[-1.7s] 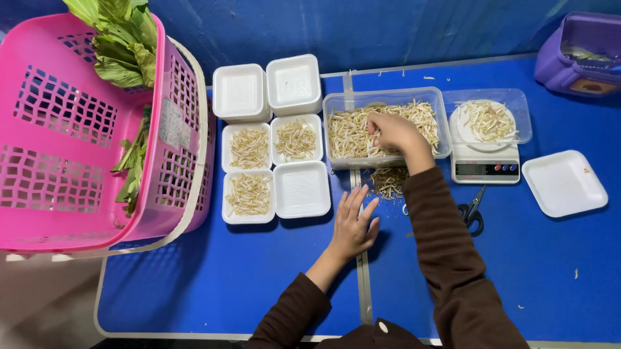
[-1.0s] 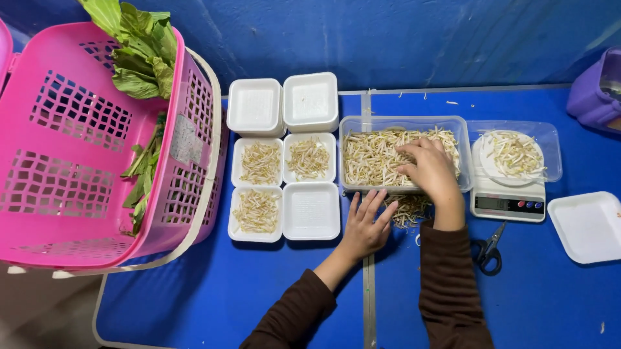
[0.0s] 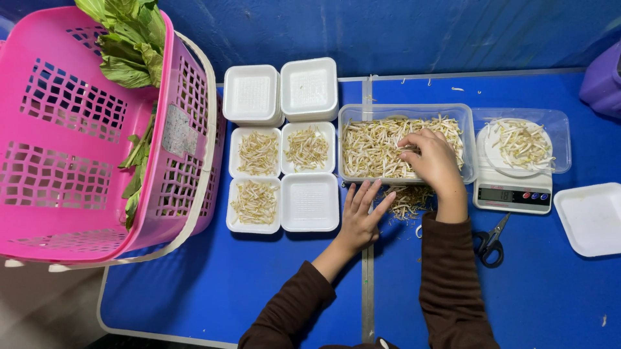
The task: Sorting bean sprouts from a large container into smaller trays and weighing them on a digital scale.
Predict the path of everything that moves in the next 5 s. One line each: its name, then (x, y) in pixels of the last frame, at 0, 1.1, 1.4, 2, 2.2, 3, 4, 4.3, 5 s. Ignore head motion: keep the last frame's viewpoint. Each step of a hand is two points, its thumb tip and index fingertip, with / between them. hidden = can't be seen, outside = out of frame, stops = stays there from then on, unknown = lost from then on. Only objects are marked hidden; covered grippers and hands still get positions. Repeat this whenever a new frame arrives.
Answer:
left hand: (372, 217)/(398, 193) (372, 218)/(379, 223) (371, 218)/(378, 225) (370, 218)/(378, 224) (370, 216)/(378, 224) (365, 221)/(370, 230) (366, 219)/(371, 229) (367, 221)/(371, 230) (371, 221)/(375, 233)

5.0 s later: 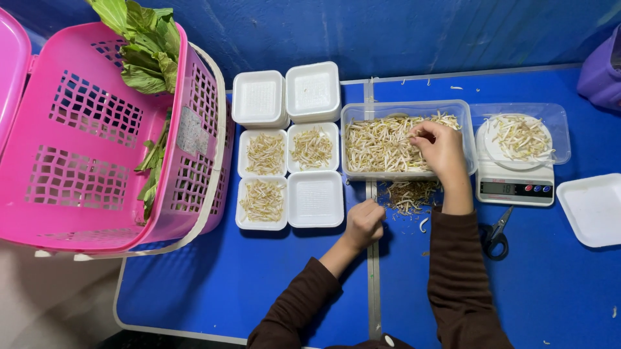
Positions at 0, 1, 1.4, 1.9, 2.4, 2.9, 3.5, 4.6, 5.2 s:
handful of bean sprouts: hidden (391, 197) (450, 186) (534, 171) (506, 173) stops
left hand: (374, 212)/(378, 223) (380, 160)/(398, 150) (404, 190)/(405, 153) (413, 266)/(414, 233) (378, 267)/(377, 242) (376, 258)/(379, 239) (377, 258)/(382, 242) (379, 261)/(384, 249) (380, 259)/(384, 248)
right hand: (409, 140)/(409, 135) (432, 173)/(427, 147) (420, 174)/(405, 158) (561, 131)/(548, 121) outside (595, 108)/(591, 108) (580, 124)/(575, 124) (481, 130)/(484, 129) (488, 127)/(488, 124)

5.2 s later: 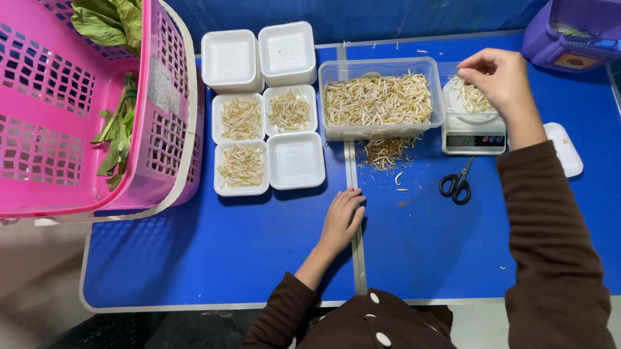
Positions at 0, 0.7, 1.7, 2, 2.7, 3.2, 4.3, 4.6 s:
shallow clear plastic container: (466, 95) (466, 95) (466, 95) (466, 95) (478, 85) stops
right hand: (456, 74)/(456, 71) (433, 83)/(430, 84) (514, 103)/(518, 99) (505, 118)/(515, 105) (515, 111)/(512, 111) (540, 79)/(543, 75) (407, 119)/(401, 107) (417, 101)/(416, 97)

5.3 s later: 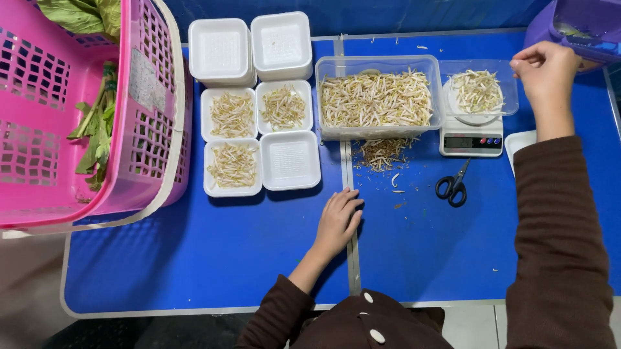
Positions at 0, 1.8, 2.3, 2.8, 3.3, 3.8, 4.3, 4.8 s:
shallow clear plastic container: (477, 87) (491, 90) (494, 110) (500, 143) (409, 186) (398, 185) (395, 188) (387, 195)
white square foam tray: (290, 160) (295, 167) (293, 170) (338, 216) (357, 211) stops
handful of bean sprouts: (477, 91) (485, 93) (494, 113) (509, 145) (420, 182) (410, 176) (382, 189) (375, 191)
left hand: (360, 211)/(363, 203) (272, 165)/(259, 168) (272, 171)/(263, 180) (315, 211)/(307, 200) (342, 225)/(319, 194) (341, 224)/(323, 194) stops
right hand: (513, 56)/(515, 59) (512, 93)/(521, 92) unknown

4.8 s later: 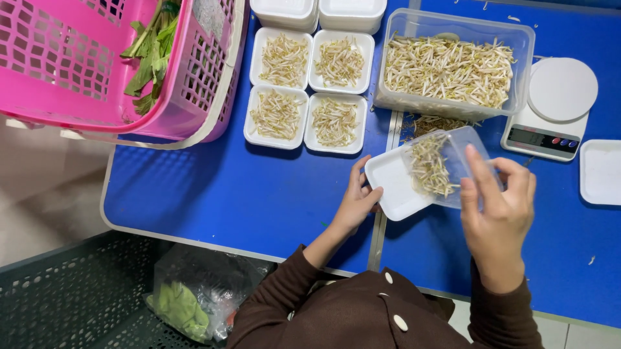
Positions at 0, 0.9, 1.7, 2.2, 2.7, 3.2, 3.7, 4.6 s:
shallow clear plastic container: (451, 169) (391, 195) (463, 190) outside (598, 75) (586, 76) (581, 75) (577, 76)
white square foam tray: (400, 182) (406, 168) (403, 169) (404, 171) (412, 176) stops
handful of bean sprouts: (430, 165) (411, 166) (401, 168) (405, 170) (412, 174) stops
left hand: (382, 187)/(369, 158) (390, 179)/(371, 148) (381, 178)/(367, 149) (383, 179)/(369, 150) (391, 182)/(379, 152) stops
right hand: (471, 177)/(472, 151) (372, 231)/(369, 214) (495, 195)/(509, 197) outside outside (618, 93)/(615, 105) (614, 94)/(612, 104) (613, 89)/(610, 102)

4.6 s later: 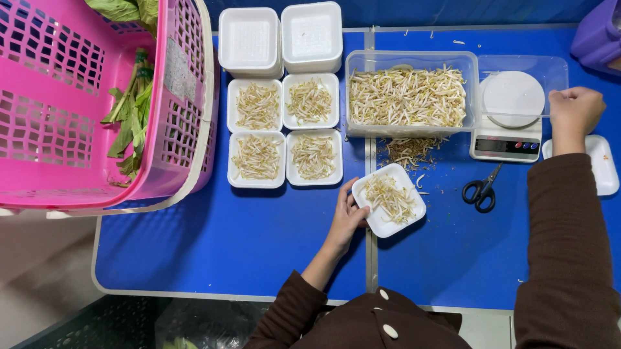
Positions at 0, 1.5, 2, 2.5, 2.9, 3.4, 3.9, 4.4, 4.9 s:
handful of bean sprouts: (389, 199) (389, 197) (380, 205) stops
right hand: (555, 93)/(555, 104) (384, 230)/(380, 221) (384, 222)/(380, 221) (393, 203)/(385, 197) (377, 213)/(372, 207) (378, 220)/(377, 220) (379, 213)/(379, 212) (403, 202)/(405, 200) (393, 211)/(376, 205)

